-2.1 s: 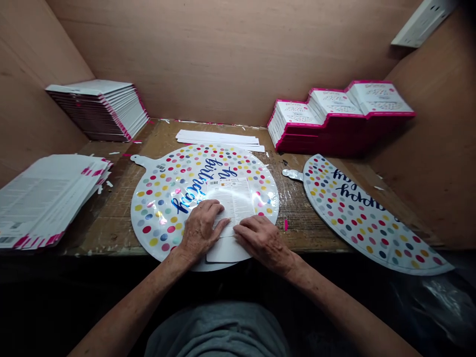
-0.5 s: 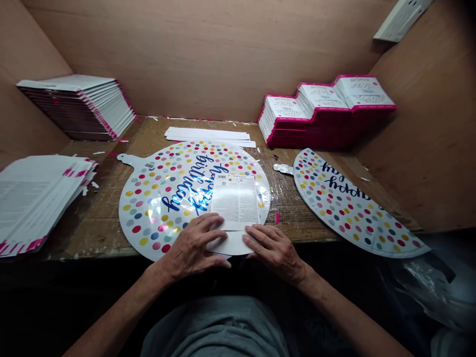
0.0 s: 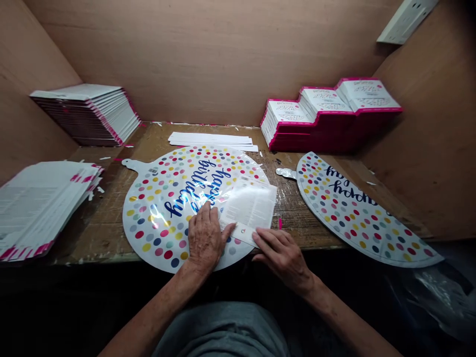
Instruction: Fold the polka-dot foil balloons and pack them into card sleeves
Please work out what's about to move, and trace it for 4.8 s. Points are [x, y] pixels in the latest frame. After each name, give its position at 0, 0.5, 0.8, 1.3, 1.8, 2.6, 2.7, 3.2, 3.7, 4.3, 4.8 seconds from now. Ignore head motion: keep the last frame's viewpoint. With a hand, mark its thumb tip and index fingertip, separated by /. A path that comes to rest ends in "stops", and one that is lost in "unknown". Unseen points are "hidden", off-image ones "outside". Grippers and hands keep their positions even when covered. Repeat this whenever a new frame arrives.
white card sleeve with pink trim: [248, 211] [202, 182] [177, 180] [72, 96] [78, 93] stops
polka-dot foil birthday balloon: [196, 198] [196, 198] [196, 198] [196, 198] [206, 208] [182, 186] [190, 188] [185, 188] [167, 187] [191, 186] [193, 194]
left hand: [232, 222]/[220, 215] [193, 201]/[193, 200] [150, 190]/[157, 195] [18, 86]/[33, 101] [130, 209]/[120, 227] [133, 214]/[136, 224] [120, 202]/[126, 207] [126, 181]/[123, 187] [124, 174]/[116, 170] [168, 222]/[155, 219] [149, 251]/[155, 237]
right hand: [253, 251]/[251, 234] [202, 213]/[207, 210] [165, 202]/[170, 205] [150, 239]/[152, 243] [195, 177]/[207, 165] [126, 190]/[129, 189] [131, 183]/[138, 187] [133, 186]/[134, 192] [195, 165]/[198, 169] [208, 158]/[209, 163] [220, 171]/[224, 168]

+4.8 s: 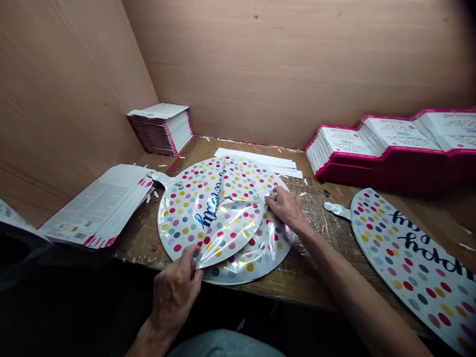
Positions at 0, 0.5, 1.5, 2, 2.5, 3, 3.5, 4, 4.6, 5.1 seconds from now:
polka-dot foil birthday balloon: [242, 218] [245, 219] [246, 215] [256, 186] [250, 183] [247, 186] [240, 181] [240, 182] [300, 177] [243, 222]
left hand: [192, 265]/[197, 251] [197, 271]/[211, 253] [221, 208]/[203, 215] [220, 189]/[219, 203] [220, 189]/[215, 183] [217, 185]/[214, 169] [223, 179]/[213, 173] [224, 179]/[212, 173] [225, 179]/[216, 170] [238, 226]/[232, 227]
right hand: [264, 194]/[267, 190] [234, 181]/[232, 173] [266, 252]/[259, 230] [262, 172]/[264, 177] [284, 191]/[289, 205] [277, 188]/[281, 196] [265, 200]/[256, 189] [265, 192]/[258, 185] [335, 200]/[327, 200] [237, 290]/[232, 240]

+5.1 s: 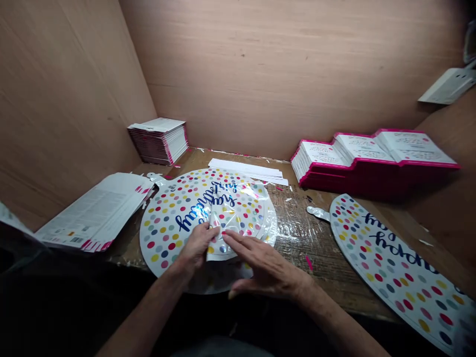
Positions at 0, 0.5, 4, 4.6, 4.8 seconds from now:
polka-dot foil birthday balloon: [234, 223] [228, 234] [270, 260] [246, 233] [240, 233]
white card sleeve with pink trim: [97, 210] [97, 210] [207, 225] [209, 203] [206, 201]
left hand: [230, 226]/[224, 228] [196, 247]/[212, 227] [191, 229]/[195, 235] [214, 227]/[216, 224] [210, 220]/[211, 224]
right hand: [229, 285]/[224, 238] [244, 228]/[235, 228] [263, 240]/[263, 238] [240, 215]/[248, 220] [232, 218]/[233, 206]

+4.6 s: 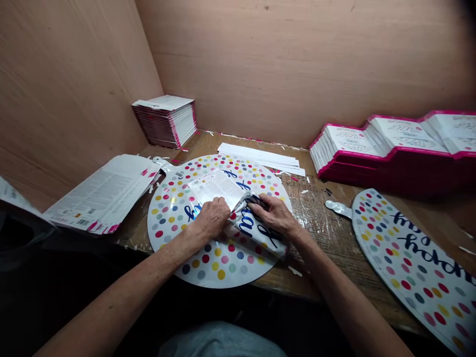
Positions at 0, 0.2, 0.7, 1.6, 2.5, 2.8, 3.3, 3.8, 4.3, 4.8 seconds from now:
polka-dot foil birthday balloon: [257, 226] [249, 225] [245, 228] [241, 229] [237, 227] [236, 225] [253, 218] [279, 217] [274, 187] [252, 228]
white card sleeve with pink trim: [217, 191] [213, 190] [218, 176] [227, 182] [223, 193] [220, 190] [230, 185] stops
left hand: [222, 217]/[224, 214] [218, 210]/[218, 214] [215, 198]/[214, 203] [232, 206]/[220, 202] [205, 190]/[232, 182] [207, 191]/[239, 189] [194, 186]/[179, 178] [261, 228]/[257, 217] [228, 187]/[237, 199] [235, 222]/[229, 207]
right hand: [251, 206]/[259, 212] [241, 208]/[243, 196] [231, 207]/[239, 207] [248, 249]/[239, 228] [245, 237]/[229, 223] [235, 251]/[227, 220] [275, 235]/[257, 220] [297, 242]/[291, 208] [281, 200]/[270, 191] [265, 231]/[269, 206]

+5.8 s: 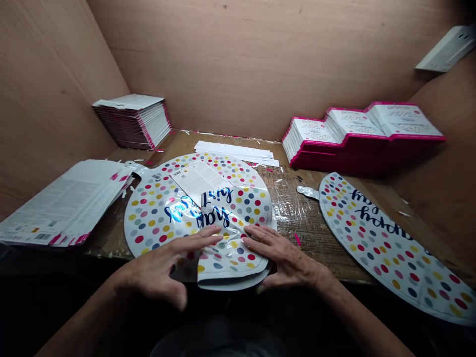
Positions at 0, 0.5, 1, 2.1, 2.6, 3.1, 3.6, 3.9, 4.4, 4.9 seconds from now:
polka-dot foil birthday balloon: [234, 238] [238, 238] [198, 246] [238, 216] [244, 217] [242, 233] [238, 194] [235, 196] [232, 196] [220, 217]
left hand: [197, 297]/[222, 237] [224, 205]/[215, 182] [168, 237]/[177, 229] [228, 198]/[222, 182] [214, 232]/[221, 215] [208, 240]/[217, 232] [211, 202]/[210, 204] [206, 200]/[201, 194] [219, 205]/[215, 191] [214, 250]/[221, 239]
right hand: [257, 280]/[245, 241] [253, 187]/[253, 189] [221, 292]/[213, 283] [238, 190]/[237, 179] [254, 283]/[240, 263] [271, 283]/[278, 234] [271, 197]/[274, 205] [267, 193]/[272, 200] [253, 211]/[250, 196] [216, 271]/[216, 252]

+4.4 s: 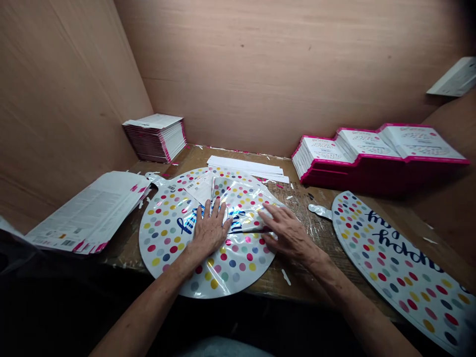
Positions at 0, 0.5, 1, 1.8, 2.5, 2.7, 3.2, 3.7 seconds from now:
polka-dot foil birthday balloon: [242, 210] [231, 233] [221, 241] [222, 238] [222, 219] [222, 218] [226, 243] [269, 287]
white card sleeve with pink trim: [201, 188] [201, 188] [201, 188] [201, 188] [201, 188] [201, 188] [227, 201] [262, 225]
left hand: [229, 219]/[225, 205] [224, 267]/[231, 255] [194, 254]/[194, 262] [194, 246]/[214, 239] [208, 219]/[205, 224] [209, 217]/[203, 219] [218, 220]/[213, 219] [246, 245]/[246, 227]
right hand: [264, 228]/[260, 211] [225, 290]/[226, 268] [240, 235]/[245, 247] [224, 271]/[211, 264] [237, 207]/[243, 212] [237, 205]/[243, 209] [227, 227]/[225, 217] [264, 256]/[270, 264]

